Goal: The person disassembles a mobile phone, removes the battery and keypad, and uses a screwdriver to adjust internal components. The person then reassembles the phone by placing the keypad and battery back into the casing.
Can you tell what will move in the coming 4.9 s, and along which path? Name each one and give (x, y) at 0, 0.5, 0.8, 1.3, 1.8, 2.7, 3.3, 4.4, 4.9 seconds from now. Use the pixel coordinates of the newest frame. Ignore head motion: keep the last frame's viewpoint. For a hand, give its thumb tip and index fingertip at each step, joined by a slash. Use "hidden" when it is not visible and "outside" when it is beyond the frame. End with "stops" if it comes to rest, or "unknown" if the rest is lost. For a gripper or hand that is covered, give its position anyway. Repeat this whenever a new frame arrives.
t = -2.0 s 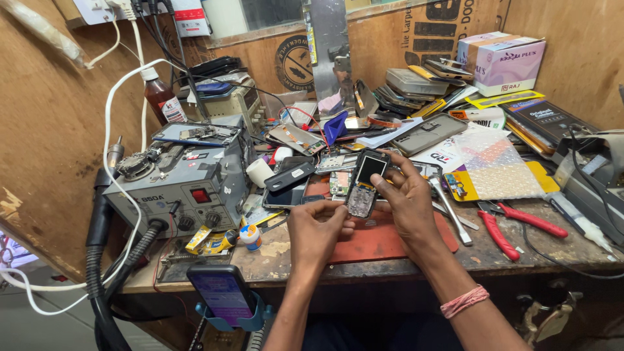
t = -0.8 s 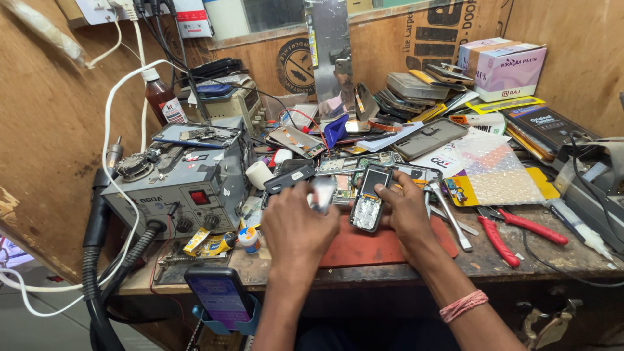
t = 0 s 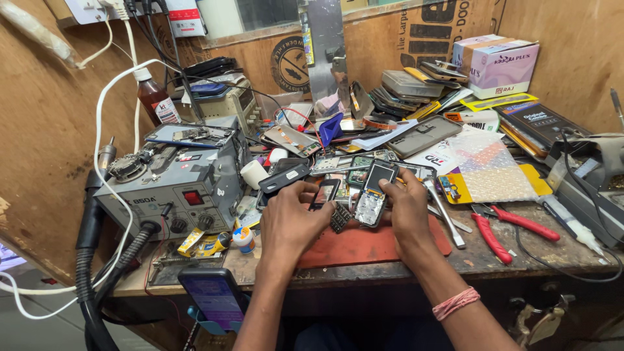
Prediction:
black phone front cover: (325, 196) (315, 197) (306, 207) (294, 220) (294, 220) (294, 220) (303, 210) (348, 187) (340, 192)
black rubber keypad: (339, 217) (339, 217) (338, 217) (365, 208) (365, 208) (372, 210) (368, 208) (370, 206) (365, 206)
left hand: (333, 205)/(316, 192) (323, 201)/(309, 189) (355, 221)/(323, 218) (371, 226)/(356, 190) (372, 221)/(356, 189) (353, 206)/(338, 188) (309, 224)/(295, 218) (356, 199)/(335, 187) (351, 199)/(329, 190)
right hand: (382, 180)/(380, 170) (386, 180)/(385, 168) (386, 181)/(385, 170) (382, 184)/(382, 173) (382, 183)/(381, 176) (383, 184)/(381, 177) (380, 180)/(376, 179) (381, 179)/(383, 176) (368, 197)/(378, 173)

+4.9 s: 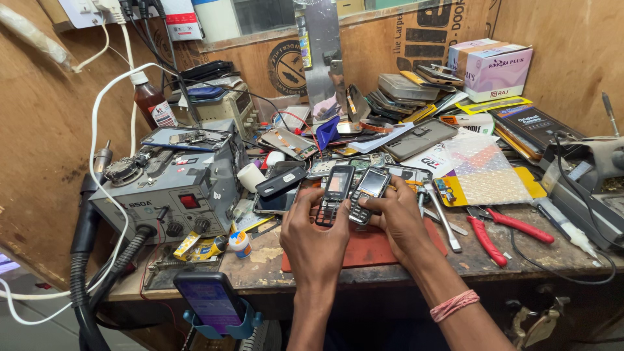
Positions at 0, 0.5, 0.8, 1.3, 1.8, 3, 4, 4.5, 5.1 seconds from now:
small black phone body with screen and circuit board: (368, 196) (368, 198) (372, 193) (370, 193) (368, 194) (369, 187) (364, 189) (359, 193) (350, 184)
black phone front cover: (334, 195) (340, 189) (363, 189) (372, 191) (369, 193) (368, 186) (358, 191) (351, 196) (344, 187)
left hand: (347, 202)/(325, 193) (353, 197)/(330, 189) (370, 200)/(350, 185) (378, 204)/(358, 185) (378, 211)/(354, 188) (348, 201)/(353, 205) (360, 221)/(355, 211) (360, 224)/(350, 216) (342, 187)/(340, 169)
right hand: (364, 199)/(373, 176) (386, 179)/(374, 178) (401, 168)/(374, 172) (402, 169)/(373, 170) (375, 187)/(378, 174) (372, 181)/(371, 165) (369, 183)/(375, 156) (376, 179)/(358, 181) (352, 193)/(349, 175)

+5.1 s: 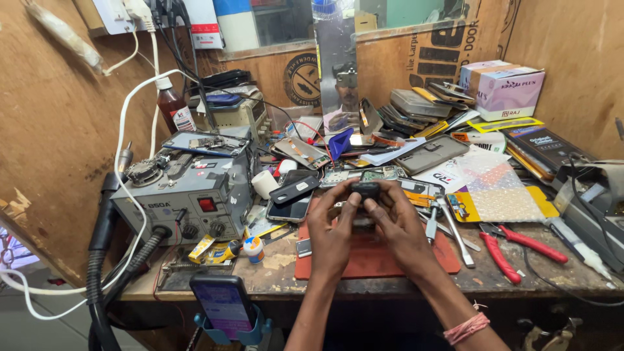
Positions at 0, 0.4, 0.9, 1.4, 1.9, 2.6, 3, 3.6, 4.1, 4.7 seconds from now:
small black phone body with screen and circuit board: (366, 191) (369, 192) (369, 194) (369, 194) (371, 200) (366, 198) (370, 200) (363, 208) (361, 202) (334, 215)
black phone front cover: (366, 193) (369, 194) (369, 196) (369, 196) (370, 202) (366, 201) (370, 202) (363, 210) (361, 205) (335, 223)
left hand: (358, 194)/(357, 176) (363, 202)/(361, 182) (361, 202)/(359, 182) (364, 201)/(361, 183) (342, 198)/(344, 184) (339, 199)/(344, 186) (354, 203)/(352, 178) (350, 212)/(349, 194) (340, 209)/(342, 193) (318, 204)/(329, 199)
right hand: (367, 200)/(364, 183) (368, 202)/(369, 182) (372, 204)/(371, 182) (374, 205)/(370, 183) (370, 205)/(371, 187) (367, 207)/(368, 191) (369, 208)/(368, 193) (362, 213)/(360, 200) (369, 209)/(368, 188) (352, 228)/(346, 198)

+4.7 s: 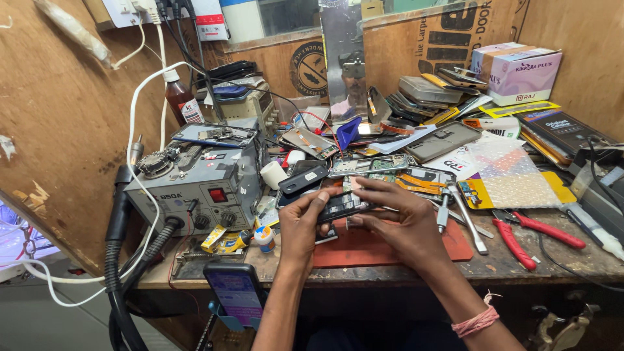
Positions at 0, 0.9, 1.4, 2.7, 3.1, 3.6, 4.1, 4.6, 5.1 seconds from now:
small black phone body with screen and circuit board: (341, 206) (354, 201) (368, 202) (369, 237) (378, 233) (378, 234) (379, 229) (375, 233) (377, 228)
black phone front cover: (343, 214) (354, 203) (368, 204) hidden hidden hidden hidden hidden hidden
small grey precision screwdriver: (444, 210) (444, 210) (444, 210) (444, 210) (444, 210) (442, 212) (440, 215) (413, 168) (318, 192)
left hand: (325, 195)/(336, 190) (350, 207)/(348, 189) (361, 210)/(358, 191) (353, 235)/(358, 231) (363, 245)/(357, 240) (371, 242)/(355, 241) (372, 235)/(359, 234) (369, 233)/(356, 251) (369, 249)/(356, 255)
right hand: (359, 218)/(354, 188) (380, 215)/(371, 192) (379, 212)/(378, 193) (380, 245)/(360, 226) (379, 245)/(366, 225) (389, 233)/(386, 210) (432, 212)/(458, 223) (415, 166)/(419, 156) (322, 198)/(322, 169)

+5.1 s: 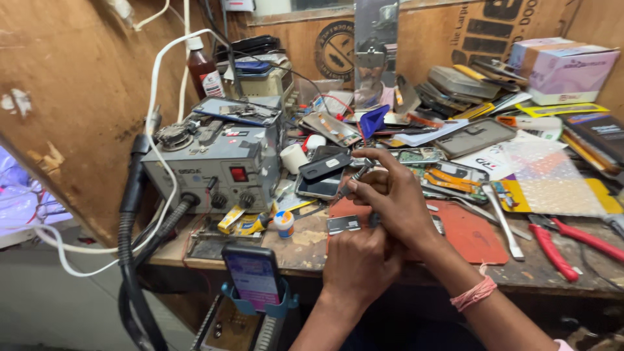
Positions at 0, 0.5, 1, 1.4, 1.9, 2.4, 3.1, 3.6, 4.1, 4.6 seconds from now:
small grey precision screwdriver: (353, 179) (345, 187) (448, 186) (464, 208) (477, 212) (475, 212) (477, 212) stops
left hand: (398, 244)/(382, 249) (396, 240)/(383, 244) (397, 240)/(381, 235) (411, 237)/(387, 239) (410, 237)/(385, 236) (411, 236)/(386, 236) (410, 236)/(404, 228) (412, 246)/(433, 232) (418, 243)/(436, 231) (417, 246)/(433, 232)
right hand: (352, 186)/(354, 155) (343, 192)/(340, 164) (451, 187)/(461, 160) (473, 208)/(476, 181) (489, 209)/(488, 182) (486, 211)/(484, 182) (480, 210)/(486, 180) (489, 209)/(492, 180) (488, 210)/(485, 185) (492, 209)/(489, 186)

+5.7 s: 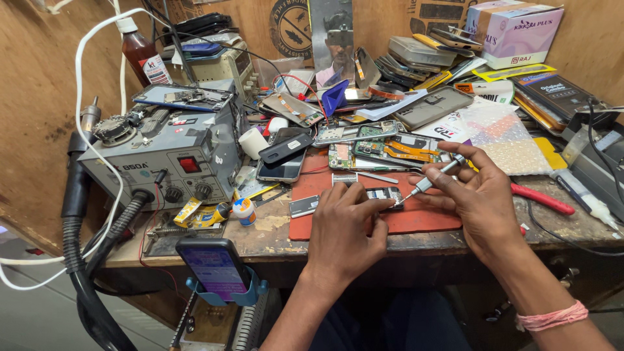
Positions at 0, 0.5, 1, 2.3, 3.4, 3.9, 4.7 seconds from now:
left hand: (376, 220)/(389, 203) (377, 219)/(389, 204) (376, 219)/(389, 203) (376, 219)/(388, 204) (398, 209)/(389, 207) (393, 210)/(387, 202) (384, 216)/(387, 209)
right hand: (432, 171)/(440, 146) (432, 172)/(438, 148) (431, 172)/(439, 147) (437, 175)/(442, 146) (432, 177)/(440, 144) (432, 173)/(450, 142) (419, 163)/(437, 149)

